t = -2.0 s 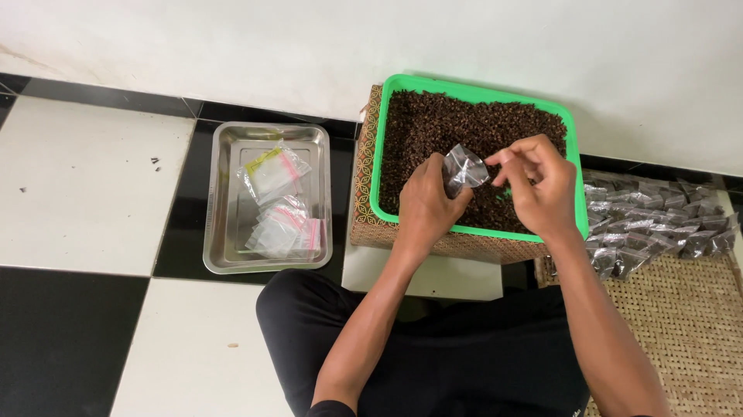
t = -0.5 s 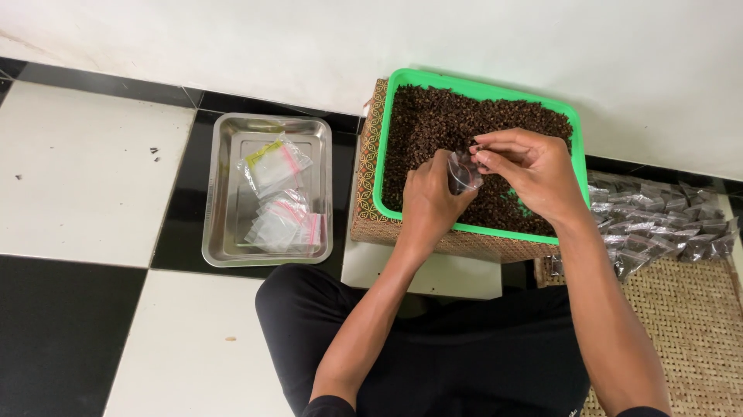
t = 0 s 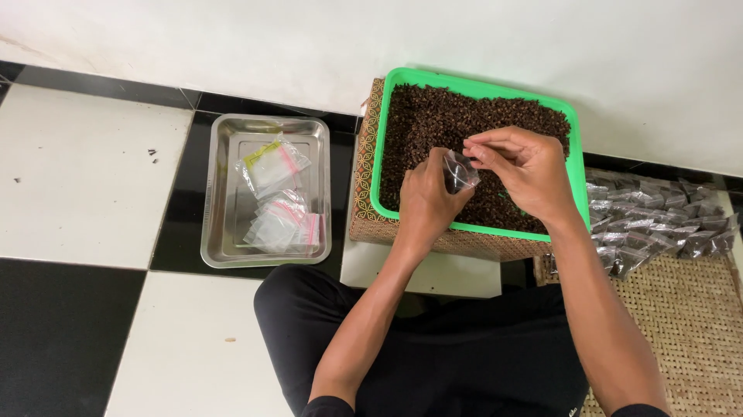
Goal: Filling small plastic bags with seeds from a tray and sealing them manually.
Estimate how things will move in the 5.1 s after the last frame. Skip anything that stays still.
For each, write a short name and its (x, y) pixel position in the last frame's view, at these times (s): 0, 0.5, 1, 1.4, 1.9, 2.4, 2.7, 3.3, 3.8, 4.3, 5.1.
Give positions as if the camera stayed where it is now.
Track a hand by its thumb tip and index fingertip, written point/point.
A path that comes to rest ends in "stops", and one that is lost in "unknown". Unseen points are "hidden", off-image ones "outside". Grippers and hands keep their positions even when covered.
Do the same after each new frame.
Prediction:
left hand: (471, 185)/(453, 160) (470, 189)/(455, 160) (490, 199)/(468, 178) (489, 201)/(465, 185) (492, 213)/(468, 196) (487, 191)/(461, 179) (483, 185)/(450, 171) (475, 189)/(454, 152) (471, 189)/(453, 147) (471, 187)/(445, 175) (474, 190)/(449, 176)
right hand: (472, 152)/(468, 141) (475, 185)/(471, 181) (494, 180)/(485, 161) (491, 179)/(484, 167) (486, 180)/(480, 178) (479, 200)/(480, 179) (475, 209)/(476, 192) (490, 157)/(490, 146) (469, 166)/(464, 153) (471, 195)/(467, 181) (477, 164)/(472, 151)

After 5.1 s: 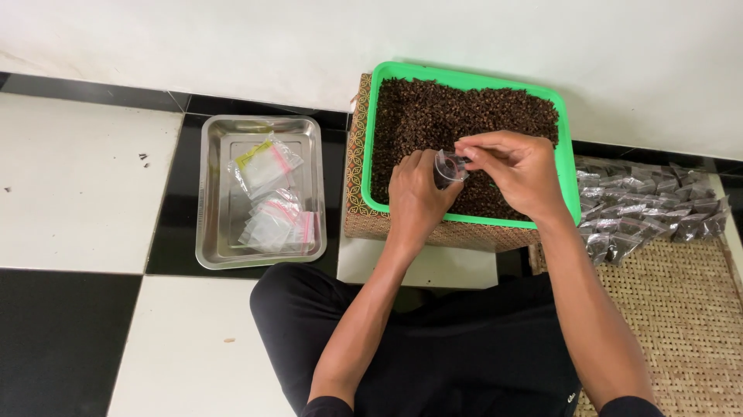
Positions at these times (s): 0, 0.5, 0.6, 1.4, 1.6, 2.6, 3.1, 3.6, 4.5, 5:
small clear zip bag of seeds: (449, 168) (447, 169) (447, 170) (451, 170) (450, 170) (444, 171) (462, 175) (474, 179) (476, 196) (467, 199)
left hand: (465, 181)/(440, 168) (461, 177)/(440, 168) (462, 177)/(440, 168) (466, 181)/(442, 169) (464, 182)/(442, 168) (477, 177)/(445, 167) (472, 203)/(461, 162) (479, 211)/(469, 175) (464, 189)/(468, 172) (462, 186)/(467, 180)
right hand: (466, 154)/(461, 141) (464, 197)/(457, 182) (464, 197)/(459, 186) (469, 162)/(464, 152) (465, 161)/(459, 150) (478, 185)/(483, 167) (486, 179)/(479, 178) (488, 188)/(483, 176) (488, 188)/(487, 195) (476, 199)/(478, 194)

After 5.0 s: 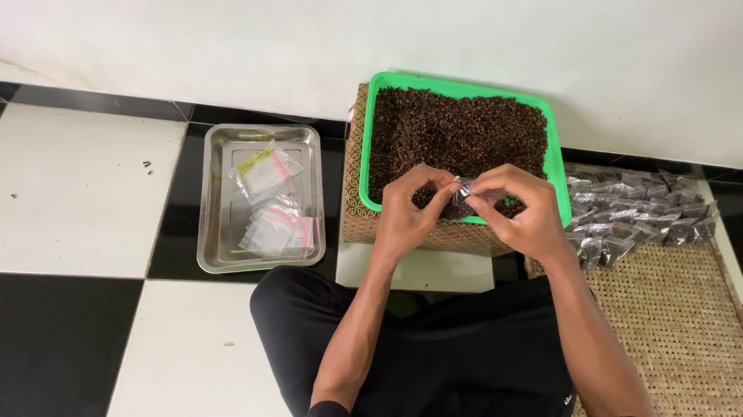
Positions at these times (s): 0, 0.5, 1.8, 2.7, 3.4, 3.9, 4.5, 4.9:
small clear zip bag of seeds: (459, 198) (461, 198) (463, 203) (467, 211) (484, 215) (535, 229) (680, 266) (711, 280)
left hand: (454, 185)/(458, 179) (460, 186)/(459, 187) (455, 189)/(454, 188) (465, 202)/(465, 198) (475, 210)/(470, 205) (510, 226)/(497, 227) (644, 272)/(642, 270) (682, 286)/(676, 285)
right hand: (467, 198)/(470, 193) (466, 191)/(462, 188) (475, 197)/(477, 196) (477, 204)/(477, 205) (486, 204)/(486, 204) (508, 219)/(506, 221) (657, 252)/(632, 262) (644, 295)/(678, 270)

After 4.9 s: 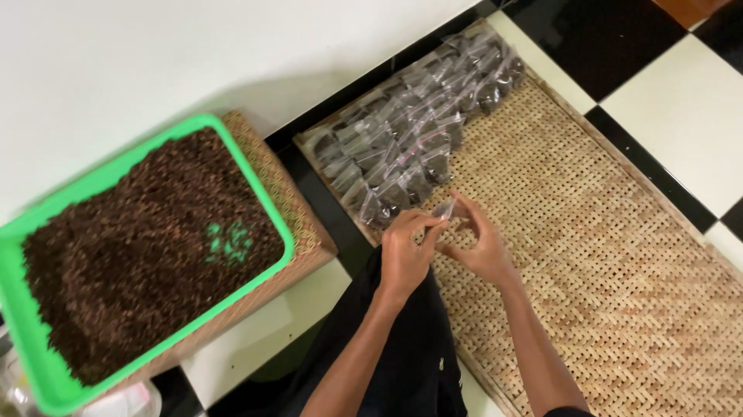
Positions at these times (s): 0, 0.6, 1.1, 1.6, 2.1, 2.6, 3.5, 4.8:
small clear zip bag of seeds: (447, 213) (476, 160) (459, 150) (417, 190) stops
empty small clear zip bag: hidden hidden hidden hidden hidden hidden (135, 365) outside
left hand: (444, 222)/(442, 221) (469, 211)/(460, 199) (412, 217)/(414, 197) (306, 317)/(313, 314) outside outside outside outside
right hand: (430, 244)/(450, 191) (465, 170)/(480, 165) (460, 164)/(477, 153) (332, 284)/(328, 277) outside outside (161, 377)/(136, 359) outside

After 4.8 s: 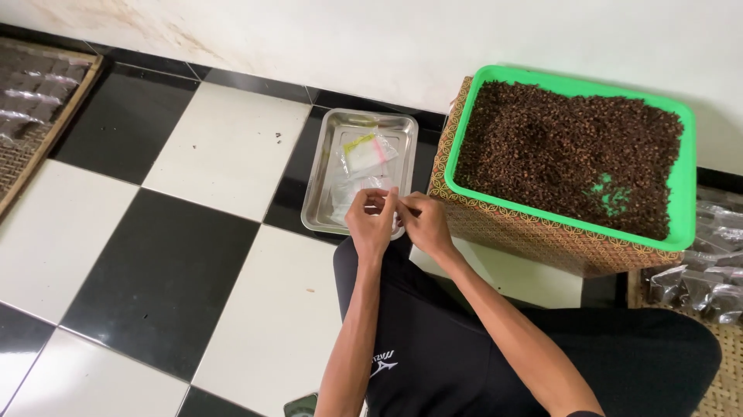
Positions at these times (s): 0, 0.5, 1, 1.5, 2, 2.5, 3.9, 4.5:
empty small clear zip bag: (392, 205) (403, 211) (439, 215) (500, 238) (552, 240) (559, 242) (539, 253) (545, 259)
left hand: (393, 192)/(388, 195) (410, 213)/(399, 210) (443, 223)/(441, 221) (505, 228)/(500, 229) (557, 237)/(546, 232) (554, 239)/(554, 240) (533, 252)/(521, 265) (545, 272)/(526, 282)
right hand: (392, 200)/(389, 210) (401, 227)/(402, 233) (451, 235)/(444, 226) (498, 240)/(491, 237) (534, 242)/(541, 249) (533, 260)/(544, 261) (553, 251)/(556, 260) (551, 258)/(546, 246)

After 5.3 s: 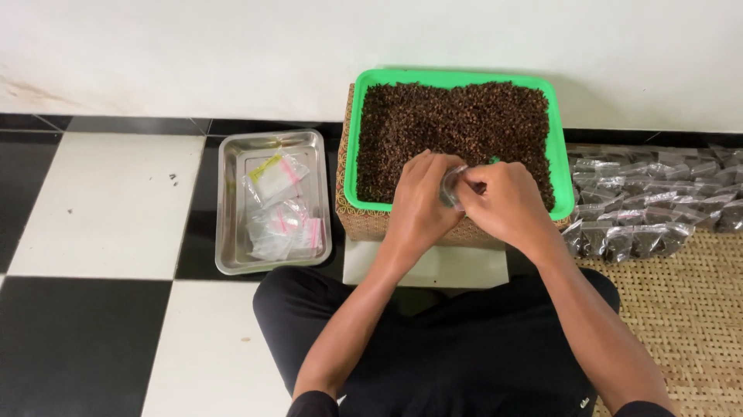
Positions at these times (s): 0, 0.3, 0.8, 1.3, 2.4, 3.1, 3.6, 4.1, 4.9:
empty small clear zip bag: (453, 189) (423, 173) (428, 171) (424, 172) (436, 153) (430, 151) (422, 169) stops
left hand: (461, 198)/(462, 165) (450, 171)/(440, 164) (443, 176)/(434, 169) (444, 180)/(429, 170) (417, 156)/(429, 163) (434, 178)/(419, 120) (449, 175)/(436, 161) (444, 171)/(431, 164) (446, 174)/(429, 160)
right hand: (451, 175)/(470, 212) (435, 165)/(436, 166) (438, 190)/(425, 185) (426, 188)/(422, 183) (442, 155)/(436, 154) (442, 156)/(432, 155) (417, 182)/(411, 164) (439, 171)/(433, 159) (420, 184)/(412, 156)

